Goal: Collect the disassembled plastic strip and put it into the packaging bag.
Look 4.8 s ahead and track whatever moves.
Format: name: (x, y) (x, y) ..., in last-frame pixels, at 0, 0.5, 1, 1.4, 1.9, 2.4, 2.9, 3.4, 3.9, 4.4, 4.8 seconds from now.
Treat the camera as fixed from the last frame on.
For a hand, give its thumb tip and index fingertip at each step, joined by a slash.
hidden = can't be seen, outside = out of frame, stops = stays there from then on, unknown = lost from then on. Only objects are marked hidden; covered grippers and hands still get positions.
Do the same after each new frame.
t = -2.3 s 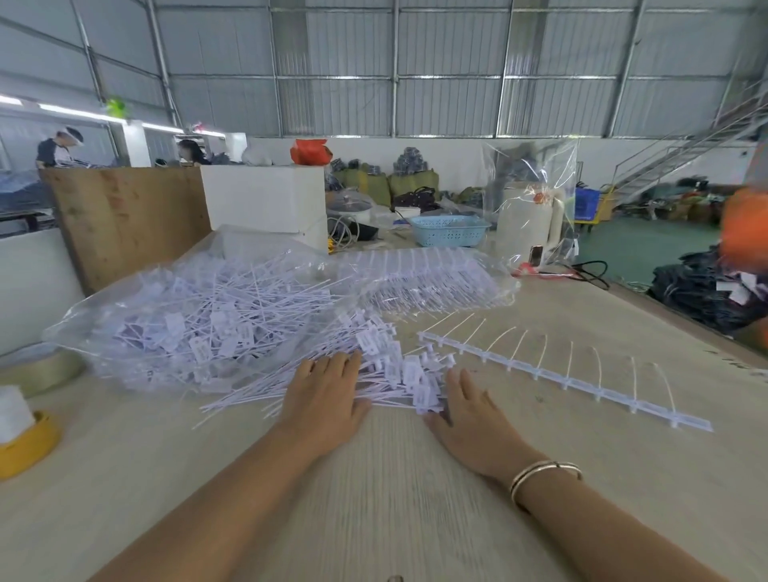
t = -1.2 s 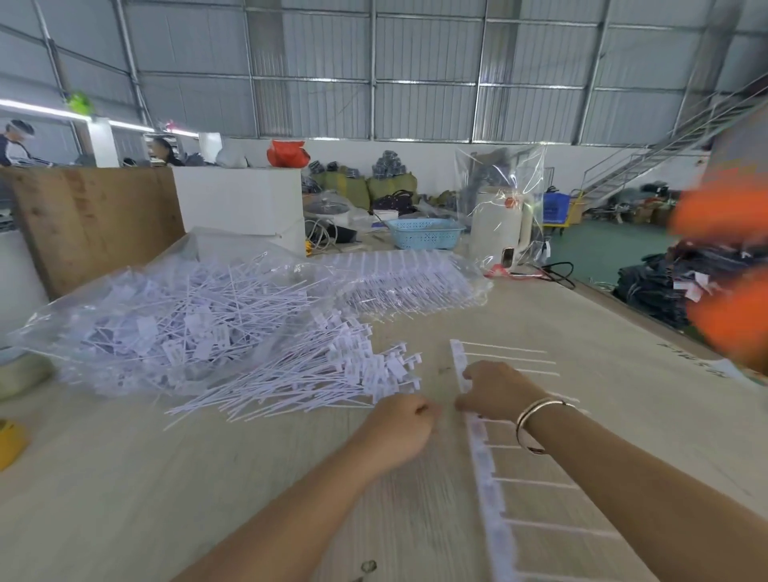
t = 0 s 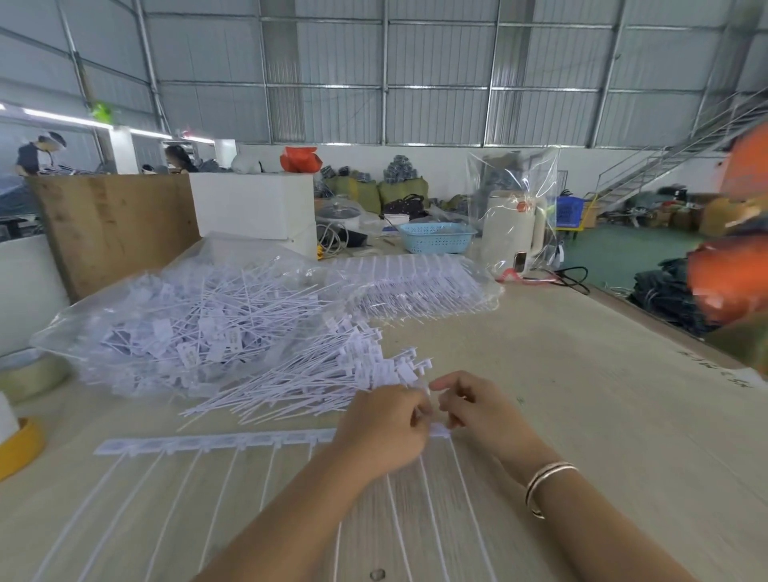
white plastic strip of tag ties: (276, 442) (279, 437) (280, 443) (267, 447) (264, 446) (278, 441) (277, 436) (269, 440) (268, 438) (297, 432) (303, 430)
single white tag tie: hidden hidden (472, 491) (492, 430) (442, 495) stops
single white tag tie: hidden hidden hidden hidden hidden hidden (440, 397) (454, 464) (461, 494) stops
left hand: (427, 405)/(432, 408) (415, 400)/(400, 413) (415, 410)/(413, 413) (412, 403)/(413, 408) (398, 409)/(407, 363) (400, 395)/(391, 418) (410, 395)/(400, 408) (399, 393)/(388, 413) (376, 403)/(395, 397) (392, 395)/(400, 397) (402, 405)/(391, 422)
right hand: (445, 401)/(430, 392) (433, 409)/(425, 393) (424, 402)/(418, 407) (454, 380)/(448, 382) (423, 415)/(409, 383) (414, 415)/(405, 395) (428, 383)/(426, 408) (431, 414)/(414, 394) (466, 396)/(438, 398) (429, 402)/(415, 395) (414, 421)/(416, 406)

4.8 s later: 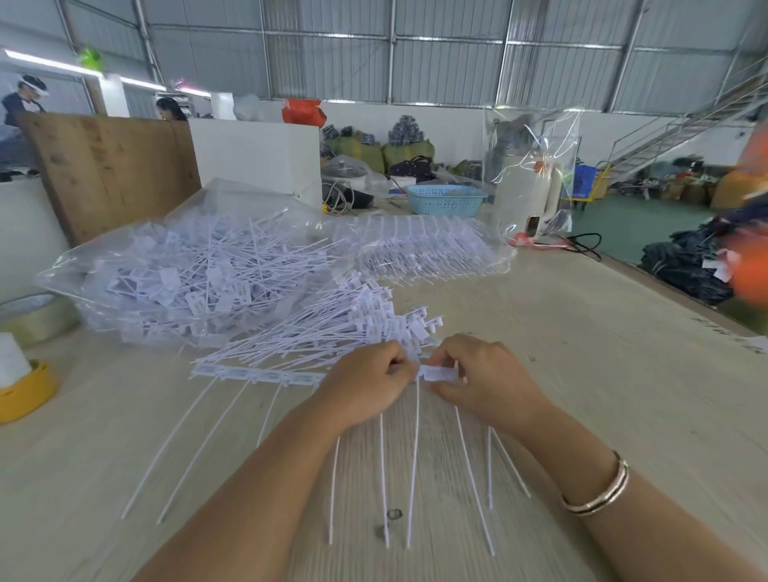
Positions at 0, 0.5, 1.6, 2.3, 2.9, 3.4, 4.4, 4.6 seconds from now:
white plastic strip of tag ties: (318, 380) (314, 376) (304, 377) (327, 375) (332, 373) (332, 371) (323, 371) (326, 372)
single white tag tie: hidden hidden hidden hidden hidden (480, 403) (493, 430) hidden
left hand: (415, 362)/(404, 378) (423, 363)/(413, 369) (395, 354)/(401, 349) (416, 353)/(411, 362) (421, 353)/(421, 360) (426, 353)/(426, 355) (390, 345)/(412, 335) (398, 352)/(410, 336)
right hand: (428, 378)/(430, 363) (432, 358)/(438, 380) (445, 369)/(451, 369) (423, 369)/(426, 353) (425, 355)/(421, 352) (442, 345)/(431, 355) (446, 371)/(449, 384) (440, 349)/(437, 342)

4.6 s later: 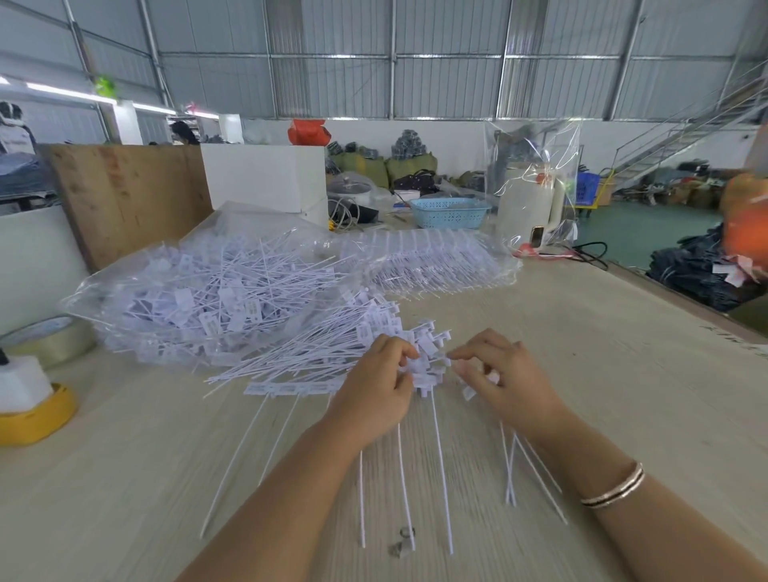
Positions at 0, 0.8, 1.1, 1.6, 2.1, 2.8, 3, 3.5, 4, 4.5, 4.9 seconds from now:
white plastic strip of tag ties: (336, 389) (370, 384) (364, 383) (361, 379) (350, 386) (380, 388) (383, 388) (379, 382) (384, 385) (369, 389) (364, 388)
single white tag tie: hidden (471, 431) (488, 421) (519, 369) (505, 439) hidden hidden hidden hidden hidden hidden
single white tag tie: hidden hidden hidden hidden hidden hidden hidden (492, 429) (516, 411) (487, 429) (496, 437)
left hand: (406, 367)/(418, 351) (431, 374)/(424, 375) (430, 367)/(423, 369) (423, 358)/(420, 363) (406, 364)/(420, 338) (424, 367)/(416, 377) (426, 366)/(416, 376) (430, 367)/(421, 375) (435, 361)/(426, 368) (413, 352)/(418, 365) (394, 358)/(412, 350)
right hand: (449, 364)/(445, 357) (441, 367)/(438, 382) (449, 360)/(440, 377) (486, 337)/(476, 344) (465, 367)/(466, 376) (433, 395)/(430, 371) (425, 388)/(430, 375) (438, 372)/(432, 383) (447, 362)/(437, 373) (462, 376)/(474, 366) (467, 375)/(472, 380)

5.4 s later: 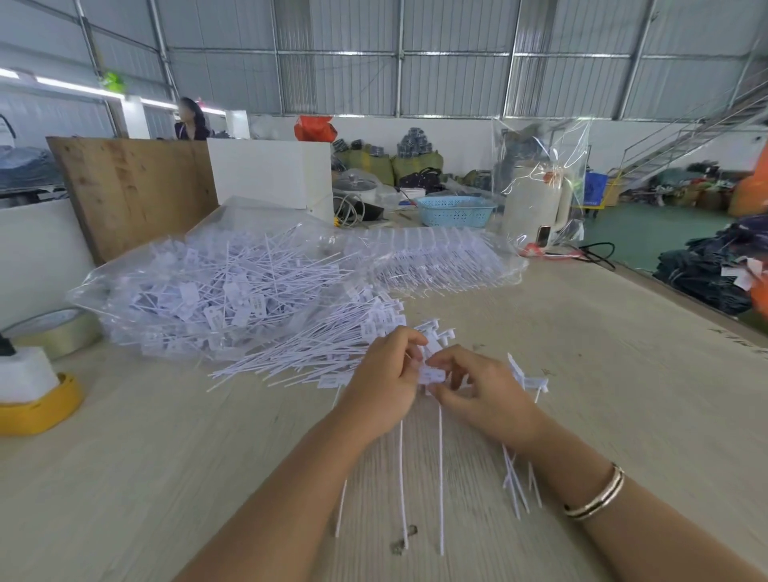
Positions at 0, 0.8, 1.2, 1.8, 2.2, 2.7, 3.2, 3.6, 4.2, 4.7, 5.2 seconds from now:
white plastic strip of tag ties: (390, 386) (403, 385) (406, 384) (403, 383) (401, 391) (388, 386) (405, 392) (426, 387) (430, 383) (424, 380) (422, 384)
single white tag tie: hidden hidden hidden (496, 422) (534, 419) (504, 438) hidden hidden hidden hidden hidden
single white tag tie: hidden hidden hidden hidden hidden hidden hidden hidden (485, 430) (501, 418) (505, 429)
left hand: (415, 357)/(430, 345) (428, 350)/(423, 363) (432, 354)/(430, 362) (440, 352)/(441, 360) (447, 364)/(447, 377) (402, 345)/(412, 337) (414, 360)/(432, 333) (423, 357)/(422, 376) (435, 359)/(430, 369) (434, 351)/(436, 366) (413, 360)/(428, 352)
right hand: (431, 387)/(424, 368) (435, 370)/(431, 362) (438, 364)/(432, 372) (450, 354)/(446, 373) (454, 365)/(456, 386) (465, 367)/(467, 367) (428, 386)/(418, 368) (445, 378)/(438, 363) (449, 358)/(447, 380) (455, 349)/(445, 374) (462, 363)/(464, 363)

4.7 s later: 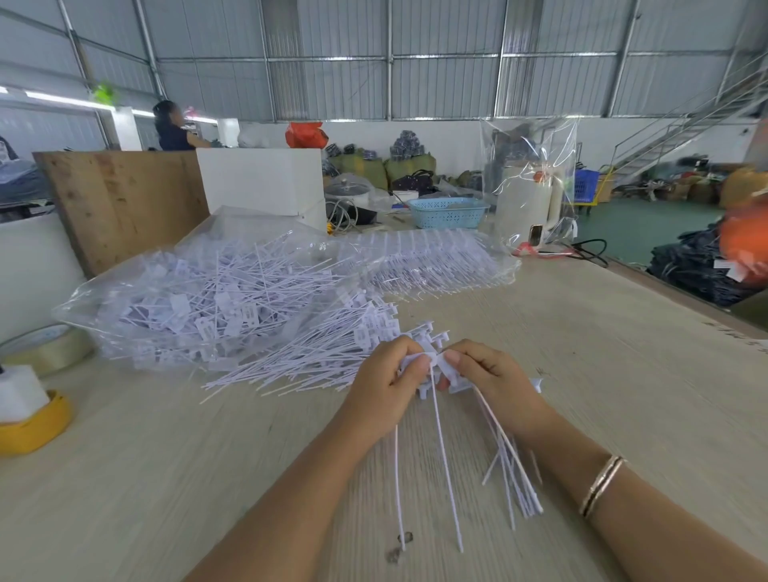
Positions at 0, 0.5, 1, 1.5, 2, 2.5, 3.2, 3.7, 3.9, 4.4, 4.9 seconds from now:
white plastic strip of tag ties: (418, 384) (416, 388) (430, 391) (433, 392) (428, 392) (430, 393) hidden hidden hidden hidden hidden
pile of loose white tag ties: (340, 346) (340, 346) (340, 346) (340, 346) (340, 346) (340, 346) (340, 346) (340, 346) (340, 346) (352, 345) (355, 350)
single white tag tie: hidden hidden hidden hidden (490, 433) (508, 413) hidden hidden hidden hidden hidden
small bunch of white tag ties: hidden hidden hidden hidden hidden hidden (493, 421) (466, 418) (450, 401) (396, 352) hidden
left hand: (427, 355)/(429, 370) (406, 364)/(421, 356) (420, 370)/(428, 355) (426, 366)/(428, 379) (429, 370)/(429, 381) (431, 360)/(437, 366) (463, 340)/(445, 330) (473, 380)/(434, 399) (463, 392)/(434, 394) (373, 354)/(389, 336) (348, 363)/(329, 331)
right hand: (447, 352)/(438, 377) (455, 366)/(458, 365) (423, 386)/(409, 350) (429, 381)/(426, 363) (437, 366)/(432, 380) (452, 350)/(440, 360) (502, 335)/(485, 322) (481, 401)/(500, 422) (472, 407)/(453, 420) (501, 357)/(474, 364) (343, 472)/(338, 370)

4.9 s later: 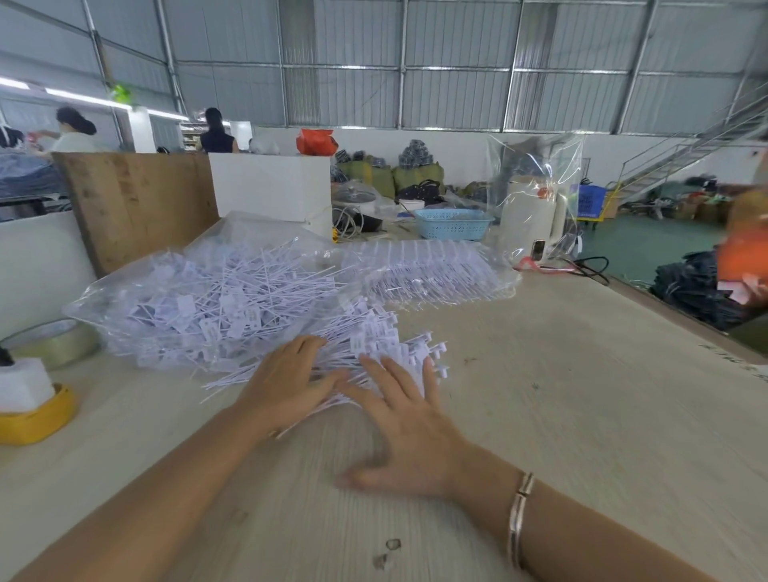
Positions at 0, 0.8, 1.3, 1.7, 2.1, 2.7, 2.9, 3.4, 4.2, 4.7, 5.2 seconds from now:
pile of loose white tag ties: (354, 358) (403, 370) (411, 380) (406, 377) (409, 376) (400, 375) (401, 375) (404, 380) (394, 393) (413, 385) (407, 373)
left hand: (347, 370)/(330, 338) (386, 361)/(371, 351) (349, 342)/(339, 351) (339, 336)/(345, 346) (322, 340)/(322, 334) (321, 325)/(322, 321) (336, 324)/(334, 321) (335, 332)/(341, 331) (363, 348)/(354, 354) (421, 427)/(388, 378) (418, 417)/(399, 382)
right hand: (336, 477)/(337, 377) (402, 414)/(398, 354) (399, 428)/(402, 356) (403, 424)/(406, 357) (401, 421)/(402, 357) (394, 421)/(394, 360) (393, 420)/(394, 361) (392, 419)/(394, 360) (410, 435)/(408, 349) (430, 449)/(428, 401) (430, 366)/(419, 386)

